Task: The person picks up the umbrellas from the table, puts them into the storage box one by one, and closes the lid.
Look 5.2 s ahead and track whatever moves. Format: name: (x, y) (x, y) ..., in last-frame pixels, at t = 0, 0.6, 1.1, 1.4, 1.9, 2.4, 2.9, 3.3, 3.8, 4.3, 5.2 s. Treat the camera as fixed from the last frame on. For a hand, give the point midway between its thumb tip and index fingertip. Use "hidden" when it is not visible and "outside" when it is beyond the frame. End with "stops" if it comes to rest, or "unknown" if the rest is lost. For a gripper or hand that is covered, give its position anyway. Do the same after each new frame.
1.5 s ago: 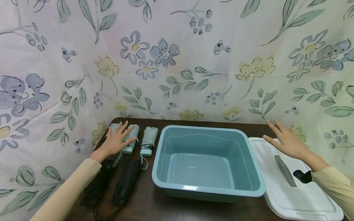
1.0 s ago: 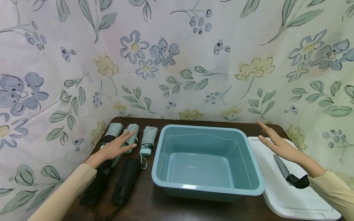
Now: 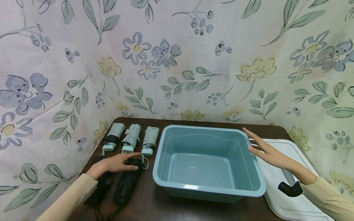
black folded umbrella: (128, 180) (128, 180) (128, 180) (128, 181) (129, 179) (130, 166) (132, 158) (136, 153) (141, 148) (147, 143) (167, 142)
left hand: (138, 161) (138, 168) (138, 169) (138, 169) (138, 165) (135, 152) (135, 144) (139, 139) (142, 131) (147, 126) (169, 125)
right hand: (247, 139) (245, 142) (243, 143) (243, 143) (243, 143) (241, 144) (239, 146) stops

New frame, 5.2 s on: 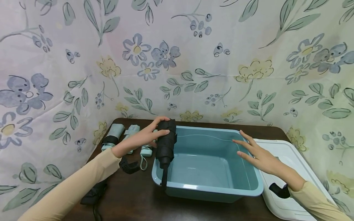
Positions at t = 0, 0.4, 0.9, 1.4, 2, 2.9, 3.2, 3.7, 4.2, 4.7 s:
black folded umbrella: (166, 142) (177, 143) (187, 146) (194, 149) (204, 154) (214, 161) (218, 163) (227, 166) (231, 169) (229, 170)
left hand: (168, 125) (180, 126) (190, 130) (198, 133) (208, 138) (220, 146) (223, 148) (231, 152) (234, 156) (232, 158)

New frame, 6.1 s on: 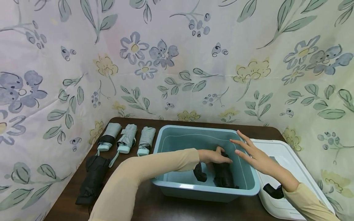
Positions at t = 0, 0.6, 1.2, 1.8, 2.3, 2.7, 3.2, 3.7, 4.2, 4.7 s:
left hand: (229, 158) (232, 157) (229, 156) (219, 147) (211, 143) (202, 139) (193, 135) (179, 132) (168, 136) (155, 138)

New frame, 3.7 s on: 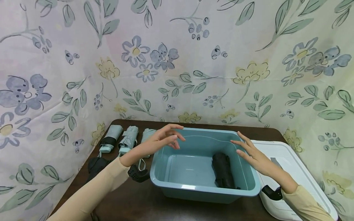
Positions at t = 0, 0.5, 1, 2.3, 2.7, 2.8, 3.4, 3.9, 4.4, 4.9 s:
black folded umbrella: (95, 172) (95, 172) (95, 172) (95, 172) (95, 172) (95, 172) (95, 172) (95, 172) (95, 172) (105, 177)
left hand: (179, 133) (168, 137) (156, 139) (133, 147) (126, 149) (124, 149) (119, 156) (113, 161) (108, 170) (108, 173)

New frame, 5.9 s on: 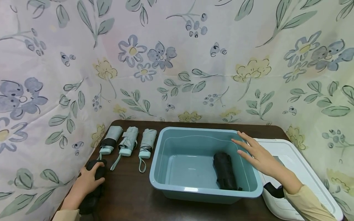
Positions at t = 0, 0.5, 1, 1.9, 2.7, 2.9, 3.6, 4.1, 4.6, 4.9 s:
black folded umbrella: (93, 184) (97, 179) (101, 174) (114, 168) (125, 157) (127, 155) (139, 149) (150, 143) (163, 142) (172, 144)
left hand: (102, 173) (103, 166) (106, 163) (117, 154) (124, 142) (127, 140) (140, 132) (150, 127) (163, 126) (173, 128)

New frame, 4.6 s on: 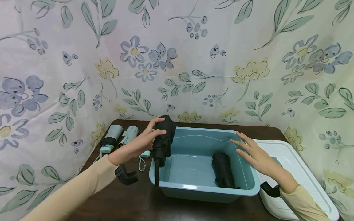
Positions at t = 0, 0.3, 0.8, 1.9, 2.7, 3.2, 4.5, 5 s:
black folded umbrella: (164, 139) (172, 141) (183, 144) (197, 153) (205, 161) (210, 166) (209, 170) (208, 170)
left hand: (164, 125) (173, 127) (185, 130) (202, 141) (211, 150) (216, 155) (214, 162) (212, 157)

